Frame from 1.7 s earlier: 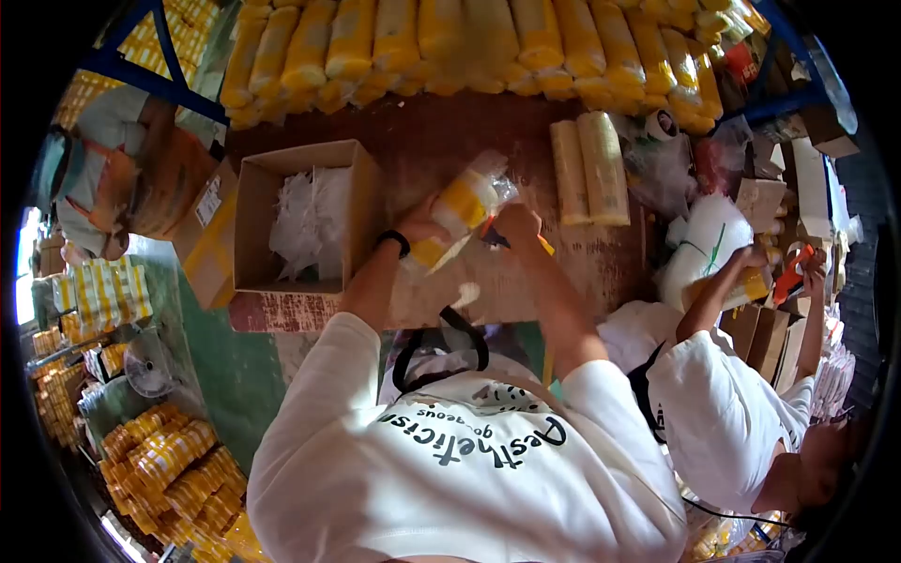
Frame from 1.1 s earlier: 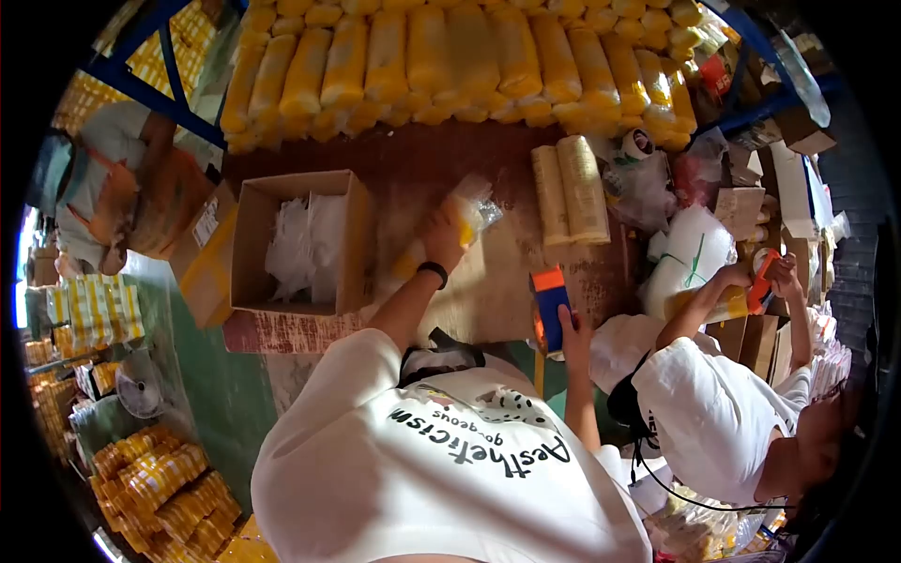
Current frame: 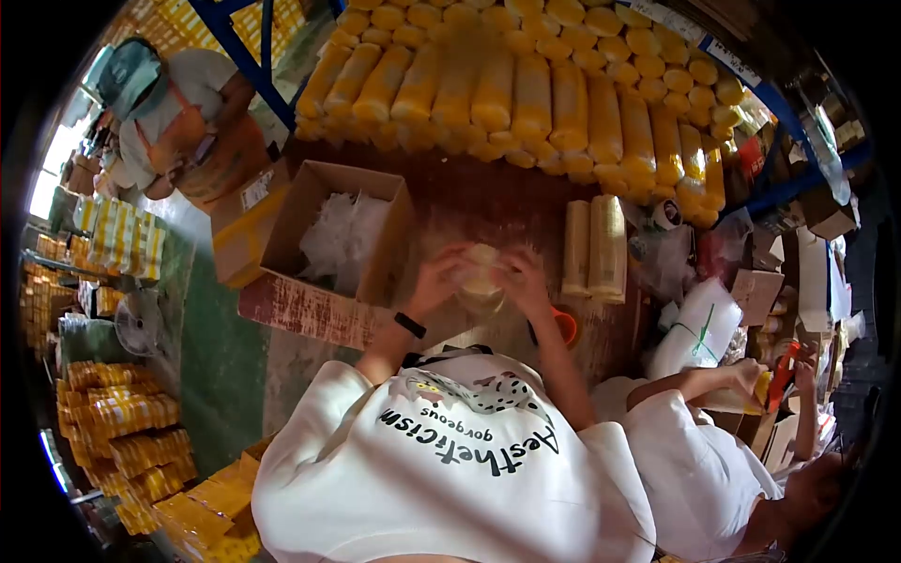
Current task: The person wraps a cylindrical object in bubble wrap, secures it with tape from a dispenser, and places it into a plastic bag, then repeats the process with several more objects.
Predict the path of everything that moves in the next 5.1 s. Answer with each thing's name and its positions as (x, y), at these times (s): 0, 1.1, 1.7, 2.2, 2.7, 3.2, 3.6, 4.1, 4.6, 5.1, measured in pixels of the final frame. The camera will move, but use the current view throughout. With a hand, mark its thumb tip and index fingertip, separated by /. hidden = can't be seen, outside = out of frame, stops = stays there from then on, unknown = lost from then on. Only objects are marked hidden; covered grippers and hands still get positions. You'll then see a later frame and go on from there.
bubble-wrapped cylinder with yellow tape: (480, 274) (498, 284) (502, 287) (493, 288) (491, 312) (487, 329) (480, 335) stops
blue and orange tape dispenser: (562, 328) (550, 318) (576, 323) (593, 301) (568, 268) (559, 282) (547, 274) (507, 267) (517, 285) (542, 280)
left hand: (470, 276)/(474, 263) (493, 299)/(496, 291) (495, 306)/(501, 294) (509, 318)/(510, 293) (493, 350)/(506, 312) (487, 356)/(508, 313) (485, 360)/(497, 307) (453, 268)/(460, 238) (479, 227)/(489, 227) (458, 192)/(465, 186)
right hand: (494, 277)/(500, 260) (536, 334)/(555, 323) (586, 340)/(579, 321) (604, 324)/(601, 301) (568, 284)/(569, 280) (558, 295)/(555, 287) (547, 292)/(550, 287) (501, 297)/(519, 278) (518, 317)/(543, 298) (547, 300)/(564, 293)

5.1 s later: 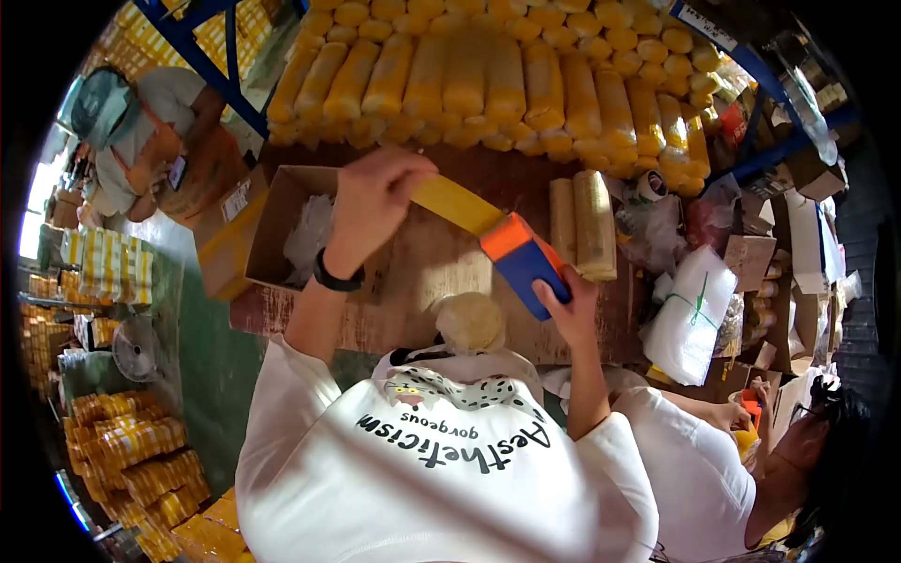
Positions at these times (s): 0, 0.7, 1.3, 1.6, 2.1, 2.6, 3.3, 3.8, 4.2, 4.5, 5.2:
bubble-wrapped cylinder with yellow tape: (470, 322) (470, 322) (470, 322) (470, 322) (469, 320) (469, 315) (477, 307) (474, 299) (484, 303) (489, 301) (477, 310)
blue and orange tape dispenser: (527, 263) (509, 256) (504, 272) stops
strip of yellow tape: (455, 204) (479, 211) (488, 235) (501, 278) (530, 277) (515, 278) (519, 275) (488, 295) (493, 298) stops
left hand: (428, 181)/(435, 174) (483, 208)/(484, 189) (491, 239)/(500, 213) (459, 232)/(459, 177) (457, 323)/(458, 311) (468, 323)/(465, 305) (471, 317)/(473, 313) (464, 313)/(467, 302) (473, 315)/(466, 288) (481, 314)/(470, 287) (473, 317)/(465, 289)
right hand: (533, 283)/(550, 275) (501, 261)/(516, 252) (496, 252)/(492, 241) (516, 285)/(518, 276) (492, 325)/(517, 284) (488, 319)/(504, 293) (513, 308)/(518, 297) (490, 316)/(494, 313) (492, 314)/(502, 316) (488, 318)/(502, 314) (508, 276)/(506, 277)

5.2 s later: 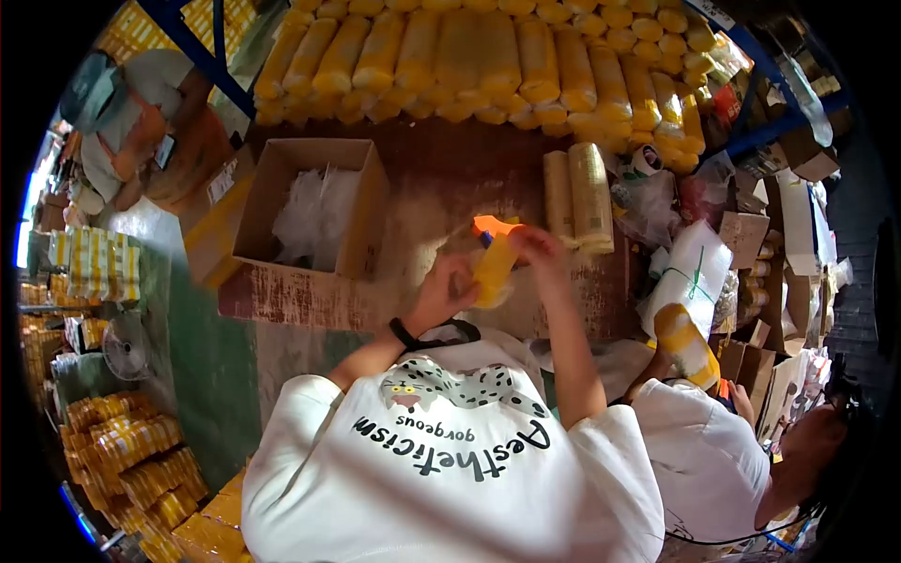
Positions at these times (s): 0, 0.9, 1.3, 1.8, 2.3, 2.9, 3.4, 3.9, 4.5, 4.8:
bubble-wrapped cylinder with yellow tape: (479, 277) (472, 278) (480, 279) (456, 251) (460, 238) (454, 241) (439, 229) (439, 223) (435, 235) (440, 234)
blue and orange tape dispenser: (501, 235) (501, 235) (508, 239) (521, 242) (549, 281) (535, 282) (467, 282) (474, 234) (459, 238) (460, 240)
strip of yellow tape: (494, 269) (477, 276) hidden hidden hidden hidden hidden hidden hidden hidden
left hand: (474, 286)/(465, 256) (468, 296)/(473, 243) (497, 307)/(502, 255) (471, 245)/(473, 201) (479, 204)/(472, 186) (475, 268)/(476, 238) (440, 243)/(445, 241) (425, 170)/(422, 174) (424, 174)/(417, 169) (426, 184)/(424, 184)
right hand: (511, 241)/(508, 243) (480, 253)/(492, 231) (524, 235)/(521, 234) (518, 271)/(530, 262) (533, 312)/(543, 307) (522, 316)/(539, 305) (477, 320)/(489, 300) (481, 242)/(486, 252) (464, 243)/(475, 256) (463, 237)/(475, 254)

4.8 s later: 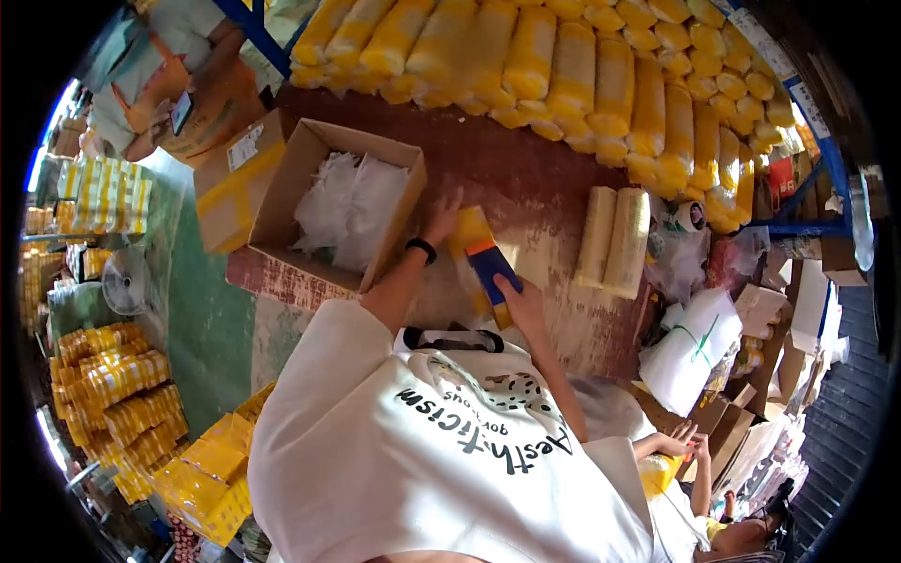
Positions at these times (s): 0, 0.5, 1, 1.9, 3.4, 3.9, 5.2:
bubble-wrapped cylinder with yellow tape: (472, 256) (478, 257) (485, 269) (500, 265) (528, 288) (530, 291) (529, 277)
blue and orange tape dispenser: (494, 276) (507, 310) (521, 357) (535, 343) (568, 316) (581, 346) (537, 312)
left hand: (468, 199)/(464, 196) (482, 223)/(482, 211) (483, 225)/(484, 214) (494, 294)/(528, 284) (530, 294)/(555, 254) (536, 294)/(564, 263) (558, 273)/(566, 240)
right hand: (497, 275)/(504, 290) (510, 319)/(521, 329) (522, 371)/(530, 377) (536, 356)/(537, 353) (591, 318)/(584, 315) (605, 361)/(600, 351) (539, 324)/(540, 330)

